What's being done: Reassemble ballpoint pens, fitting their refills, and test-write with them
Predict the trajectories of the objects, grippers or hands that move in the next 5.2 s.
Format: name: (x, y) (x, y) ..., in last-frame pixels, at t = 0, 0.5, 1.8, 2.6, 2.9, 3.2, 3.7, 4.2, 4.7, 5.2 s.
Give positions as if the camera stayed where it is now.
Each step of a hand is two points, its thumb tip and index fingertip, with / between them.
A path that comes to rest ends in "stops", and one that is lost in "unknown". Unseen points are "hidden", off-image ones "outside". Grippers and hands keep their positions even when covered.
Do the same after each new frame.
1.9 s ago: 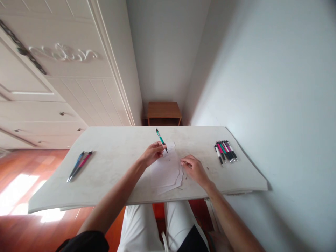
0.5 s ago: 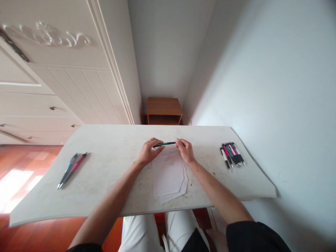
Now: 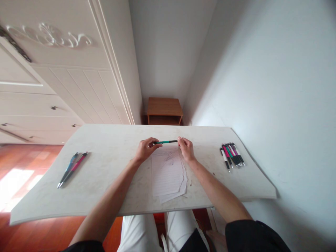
left hand: (162, 145)/(159, 143) (160, 144)/(159, 139) (156, 142)/(157, 145) (157, 140)/(157, 146) (158, 142)/(156, 137) (156, 140)/(155, 144) (158, 141)/(156, 139) (155, 139)/(156, 137) (156, 139)/(155, 146) (158, 142)/(157, 139)

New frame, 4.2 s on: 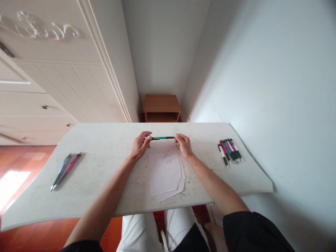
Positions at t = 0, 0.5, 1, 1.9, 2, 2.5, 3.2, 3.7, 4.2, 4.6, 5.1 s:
black pen grip section: (170, 137) (170, 138) (171, 137) (171, 138) (171, 138) (169, 138) (166, 143) (165, 141) (170, 140) (169, 142) (169, 143)
left hand: (151, 137)/(152, 134) (152, 137)/(152, 145) (155, 140)/(153, 137) (155, 140)/(153, 142) (154, 139)/(152, 145) (152, 136)/(151, 144) (153, 137)/(152, 142) (151, 135)/(152, 139) (152, 136)/(154, 137) (155, 140)/(156, 134) (153, 138)/(155, 137)
right hand: (175, 134)/(176, 143) (175, 134)/(176, 143) (176, 134)/(177, 142) (176, 134)/(177, 142) (176, 134)/(176, 142) (178, 133)/(177, 139) (181, 142)/(178, 141) (180, 138)/(179, 136) (168, 145)/(167, 141) (169, 141)/(168, 147) (168, 142)/(167, 148)

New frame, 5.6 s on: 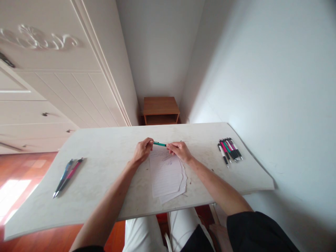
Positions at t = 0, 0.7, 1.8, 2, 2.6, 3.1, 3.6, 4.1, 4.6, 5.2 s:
left hand: (152, 142)/(154, 145) (153, 141)/(153, 140) (153, 141)/(154, 141) (152, 140)/(152, 146) (153, 141)/(154, 141) (157, 146)/(152, 134) (154, 142)/(156, 142) (155, 142)/(156, 147) (156, 143)/(156, 141) (153, 140)/(152, 149)

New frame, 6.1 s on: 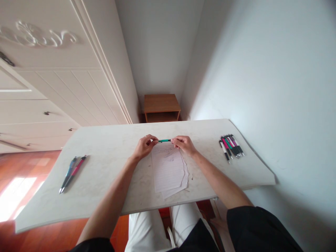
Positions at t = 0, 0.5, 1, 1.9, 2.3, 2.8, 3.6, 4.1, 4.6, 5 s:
green pen barrel: (162, 141) (160, 140) (159, 140) (158, 141) (159, 141) (160, 143) (159, 141) (156, 141) stops
black pen grip section: (172, 140) (172, 139) (176, 138) (181, 139) (186, 144) (186, 145) (186, 145) (186, 145) (185, 144) (183, 145)
thin pen refill: hidden hidden (168, 139) (175, 140) (178, 144) (179, 144) (178, 143) (178, 144) (177, 143) (175, 144)
left hand: (157, 141)/(157, 142) (154, 137)/(151, 146) (154, 137)/(151, 146) (154, 137)/(151, 146) (155, 138)/(154, 144) (156, 139)/(158, 141) (155, 139)/(158, 138) (152, 139)/(153, 138) (152, 141)/(151, 141) (162, 144)/(162, 139)
right hand: (172, 140)/(172, 144) (171, 142)/(171, 142) (175, 141)/(174, 139) (180, 142)/(179, 140) (185, 146)/(183, 145) (185, 146)/(183, 144) (185, 146)/(183, 144) (185, 146)/(183, 145) (184, 145)/(182, 144) (182, 146)/(179, 144)

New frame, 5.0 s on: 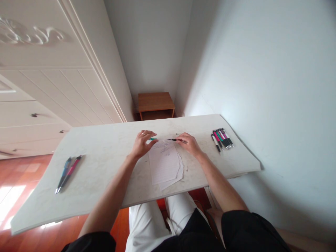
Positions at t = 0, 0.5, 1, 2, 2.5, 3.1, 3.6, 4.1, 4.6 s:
left hand: (158, 140)/(157, 136) (161, 141)/(162, 141) (158, 138)/(159, 138) (157, 139)/(159, 139) (157, 139)/(159, 139) (147, 133)/(151, 131) (144, 134)/(147, 132) (151, 140)/(152, 137) (150, 136)/(151, 137)
right hand: (176, 141)/(174, 139) (175, 142)/(173, 140) (181, 138)/(179, 137) (181, 137)/(179, 137) (181, 137)/(178, 137) (184, 133)/(182, 134) (188, 130)/(186, 133) (187, 131)/(184, 133) (167, 143)/(167, 141)

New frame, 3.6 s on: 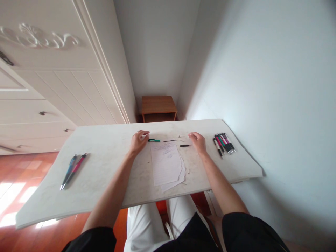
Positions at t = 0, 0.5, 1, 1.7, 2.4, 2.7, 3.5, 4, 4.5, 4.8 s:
left hand: (148, 135)/(150, 133) (154, 142)/(155, 139) (153, 138)/(154, 139) (155, 138)/(156, 138) (158, 141)/(159, 141) (158, 141)/(159, 141) (156, 139)/(157, 139) (154, 138)/(155, 138) stops
right hand: (190, 133)/(188, 136) (189, 134)/(187, 136) (169, 145)/(170, 143) (167, 142)/(165, 143) (166, 141)/(163, 139) (166, 142)/(162, 140) (180, 135)/(179, 135) (175, 141)/(173, 141) (173, 140)/(173, 141) (177, 138)/(175, 139)

